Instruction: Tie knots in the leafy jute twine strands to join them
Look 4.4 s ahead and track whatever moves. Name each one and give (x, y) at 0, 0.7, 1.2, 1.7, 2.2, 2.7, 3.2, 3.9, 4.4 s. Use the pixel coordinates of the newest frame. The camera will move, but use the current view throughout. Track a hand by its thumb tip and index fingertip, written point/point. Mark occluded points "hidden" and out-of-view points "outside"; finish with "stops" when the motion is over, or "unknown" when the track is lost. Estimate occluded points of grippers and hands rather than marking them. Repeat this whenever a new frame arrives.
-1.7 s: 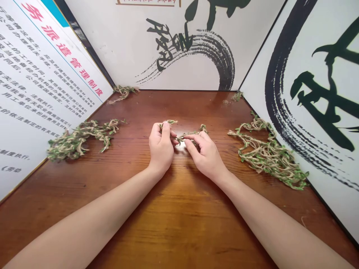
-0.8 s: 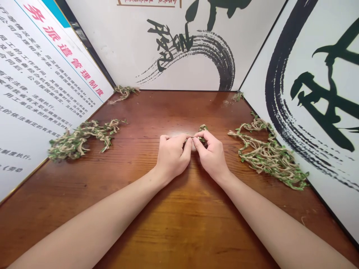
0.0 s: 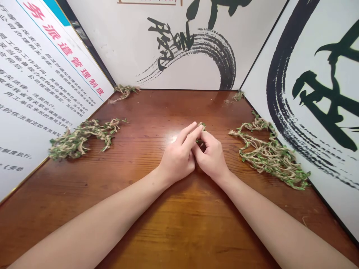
leafy jute twine strand: (200, 132) (197, 133) (192, 135) stops
left hand: (190, 146)/(203, 127) (191, 136)/(190, 146) (190, 136)/(190, 143) (192, 139)/(191, 144) (191, 140)/(194, 139) (194, 139)/(194, 142) (195, 136)/(194, 141) (193, 138)/(194, 131) (192, 136)/(194, 137)
right hand: (193, 142)/(191, 144) (204, 136)/(203, 127) (196, 139)/(196, 128) (195, 136)/(194, 139) (193, 139)/(192, 138) (197, 134)/(196, 135) (196, 137)/(193, 136) (194, 136)/(188, 135) (193, 137)/(192, 136)

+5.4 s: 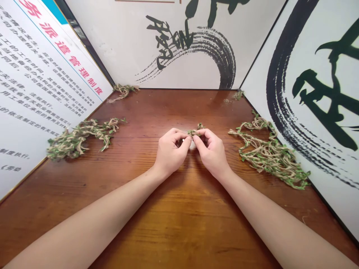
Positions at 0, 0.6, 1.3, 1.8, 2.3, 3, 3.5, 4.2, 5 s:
right hand: (193, 136)/(193, 137) (192, 140)/(189, 141) (195, 138)/(194, 139) (195, 138)/(192, 138) (196, 137)/(196, 141) (194, 139)/(193, 141) (196, 137)/(195, 139) (198, 135)/(197, 137) (196, 135)/(196, 130)

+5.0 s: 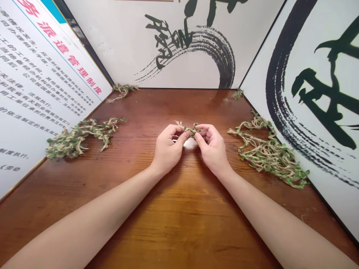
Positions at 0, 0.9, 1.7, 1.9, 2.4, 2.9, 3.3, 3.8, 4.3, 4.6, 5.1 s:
leafy jute twine strand: (191, 132) (187, 134) (183, 134) (183, 135) (184, 133) (184, 133) (184, 134) (185, 136) (186, 135) (195, 133) (196, 135)
left hand: (189, 133)/(187, 136) (181, 126)/(181, 131) (177, 123)/(176, 131) (179, 124)/(177, 132) (183, 125)/(179, 135) (176, 125)/(176, 134) (173, 126)/(174, 134) (177, 128)/(177, 132) (173, 130)/(171, 123) (188, 141)/(196, 133) (190, 138)/(190, 143)
right hand: (195, 134)/(195, 129) (192, 138)/(185, 132) (191, 142)/(182, 133) (191, 141)/(180, 135) (187, 139)/(185, 145) (186, 140)/(186, 150) (186, 141)/(187, 151) (193, 140)/(188, 142) (196, 138)/(190, 139) (195, 139)/(189, 139) (202, 136)/(197, 137)

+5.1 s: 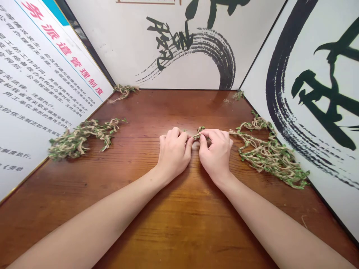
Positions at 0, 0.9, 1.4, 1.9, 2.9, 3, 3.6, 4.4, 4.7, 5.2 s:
left hand: (191, 138)/(190, 143) (192, 135)/(193, 140) (193, 135)/(191, 148) (192, 138)/(199, 139) (192, 140)/(195, 139) (193, 140)/(194, 139) (194, 136)/(182, 128) (191, 138)/(196, 139) (194, 139)/(198, 138) (198, 139)/(196, 133)
right hand: (203, 137)/(198, 137) (202, 137)/(198, 135) (201, 134)/(200, 134) (194, 137)/(192, 136) (195, 136)/(193, 138) (195, 135)/(194, 138) (193, 139)/(194, 142) (195, 138)/(193, 141) (197, 138)/(194, 142) (198, 137)/(194, 142)

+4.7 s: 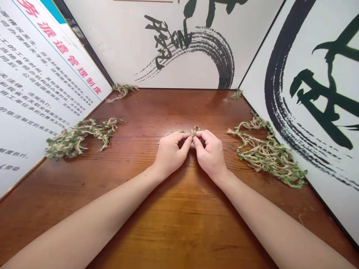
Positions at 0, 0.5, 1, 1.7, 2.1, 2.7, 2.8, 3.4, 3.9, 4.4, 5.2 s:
left hand: (192, 138)/(195, 138) (196, 139)/(194, 133) (193, 136)/(187, 126) (191, 137)/(185, 130) (192, 137)/(187, 128) (192, 136)/(189, 130) (192, 135)/(188, 132) (193, 135)/(186, 138) (191, 136)/(189, 128) (188, 132)/(181, 144) (177, 122)/(179, 136)

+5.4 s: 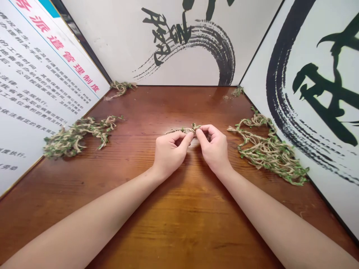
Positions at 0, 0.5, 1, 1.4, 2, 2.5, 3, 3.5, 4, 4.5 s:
left hand: (192, 133)/(191, 142) (191, 131)/(191, 134) (192, 132)/(188, 131) (193, 136)/(194, 134) (185, 135)/(188, 138) (187, 136)/(187, 143) (190, 136)/(187, 143) (189, 134)/(187, 140) (188, 135)/(185, 139) (186, 134)/(184, 138)
right hand: (196, 130)/(196, 133) (192, 134)/(191, 137) (193, 136)/(190, 139) (193, 135)/(191, 139) (191, 138)/(190, 143) (191, 140)/(194, 145) (190, 139)/(193, 145) (191, 137)/(193, 136) (188, 139)/(188, 139) (188, 141)/(189, 144)

